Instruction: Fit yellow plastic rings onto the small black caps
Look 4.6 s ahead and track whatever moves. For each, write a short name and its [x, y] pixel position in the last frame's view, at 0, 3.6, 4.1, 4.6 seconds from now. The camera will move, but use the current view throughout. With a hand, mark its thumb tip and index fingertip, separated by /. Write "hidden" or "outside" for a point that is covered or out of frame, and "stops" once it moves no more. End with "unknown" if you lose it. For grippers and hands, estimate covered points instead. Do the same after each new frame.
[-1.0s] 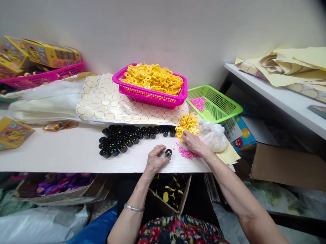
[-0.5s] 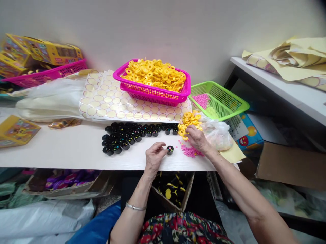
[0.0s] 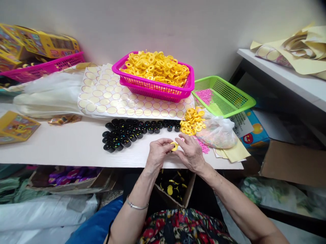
yellow plastic ring: [175, 146] hidden [179, 162] [199, 192]

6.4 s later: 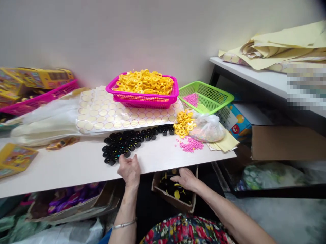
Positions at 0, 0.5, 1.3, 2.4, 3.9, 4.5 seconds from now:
small black cap: hidden [131, 153] [166, 157] [173, 157] stops
left hand: [136, 154]/[127, 152] [135, 152]/[132, 152] [168, 160]/[165, 155] [174, 160]/[174, 156] [171, 155]/[169, 159] [171, 151]/[172, 155]
right hand: [175, 178]/[177, 174] [178, 146]/[178, 148] [171, 154]/[170, 156] [177, 150]/[176, 151] [173, 164]/[170, 160] [172, 158]/[172, 158]

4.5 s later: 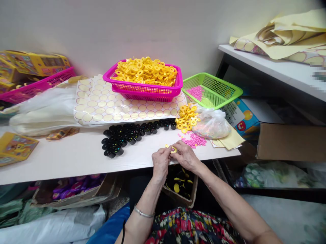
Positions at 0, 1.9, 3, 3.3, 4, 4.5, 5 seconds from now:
yellow plastic ring: [173, 150] [192, 178] [175, 171] hidden hidden hidden hidden
left hand: [171, 146]/[172, 150] [198, 189]/[198, 182] [167, 139]/[167, 133] [168, 126]/[166, 128] [177, 148]/[176, 143] [178, 150]/[177, 145] [180, 150]/[178, 145]

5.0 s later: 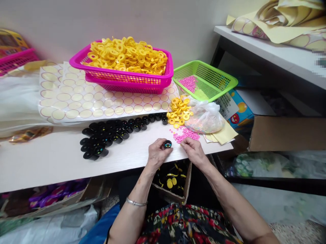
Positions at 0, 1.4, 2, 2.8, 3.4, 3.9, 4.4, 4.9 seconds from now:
yellow plastic ring: hidden hidden hidden hidden [175, 129] [172, 128] [176, 161] [168, 159]
left hand: [172, 149]/[169, 142] [171, 148]/[169, 143] [169, 149]/[169, 144] [169, 149]/[169, 145] [169, 149]/[168, 145] [171, 150]/[168, 142] [175, 156]/[177, 157] [168, 155]/[164, 155]
right hand: [185, 144]/[185, 149] [183, 147]/[182, 151] [169, 143]/[167, 145] [170, 140]/[169, 143] [175, 131]/[176, 128] [173, 130]/[173, 128] [179, 156]/[177, 157] [167, 165]/[164, 158]

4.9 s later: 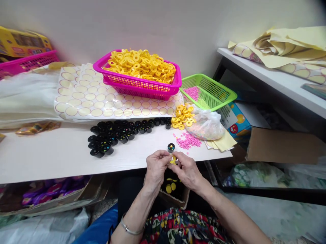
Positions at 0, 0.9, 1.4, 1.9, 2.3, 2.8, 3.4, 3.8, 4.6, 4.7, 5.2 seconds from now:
small black cap: [171, 147] [171, 148] [171, 149] [173, 152] [174, 154] [196, 176] [211, 193] hidden hidden hidden hidden
yellow plastic ring: [173, 160] [172, 146] [173, 149] [173, 150] [175, 150] [196, 173] [209, 189] [205, 199] [187, 186] [185, 186] [170, 176]
left hand: [174, 156]/[170, 156] [171, 142]/[172, 144] [171, 142]/[172, 144] [172, 142]/[172, 146] [180, 158]/[177, 147] [198, 182]/[196, 171] [215, 202]/[214, 189] [208, 200]/[209, 193] [193, 193]/[194, 189] [189, 192]/[191, 188] [152, 137]/[150, 135]
right hand: [172, 166]/[170, 158] [172, 148]/[172, 148] [171, 143]/[169, 146] [171, 142]/[171, 145] [174, 144]/[174, 148] [207, 185]/[200, 170] [224, 199]/[207, 177] [203, 195]/[198, 181] [187, 195]/[183, 182] [184, 197]/[178, 184] [172, 179]/[175, 178]

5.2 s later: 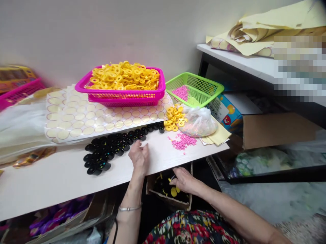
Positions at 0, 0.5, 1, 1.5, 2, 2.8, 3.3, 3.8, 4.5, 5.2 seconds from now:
small black cap: [143, 138] [143, 135] [162, 149] [165, 154] [165, 153] [163, 155] [163, 155] [163, 155] [165, 155] [166, 154]
yellow plastic ring: hidden hidden hidden hidden hidden [170, 136] [166, 162] [168, 152] stops
left hand: [146, 145]/[144, 143] [149, 134]/[146, 140] [164, 151]/[162, 149] [169, 157]/[168, 156] [168, 156]/[168, 154] [161, 158]/[159, 151] [164, 159]/[161, 159] [160, 152]/[159, 151] [166, 149]/[168, 151] [167, 150]/[168, 150]
right hand: [173, 183]/[176, 181] [186, 153]/[185, 158] [182, 152]/[179, 155] [169, 152]/[169, 155] [169, 144]/[168, 146] [170, 139]/[169, 135] [167, 173]/[163, 159] [167, 157]/[166, 153] [168, 148]/[166, 152] [168, 148]/[167, 151]

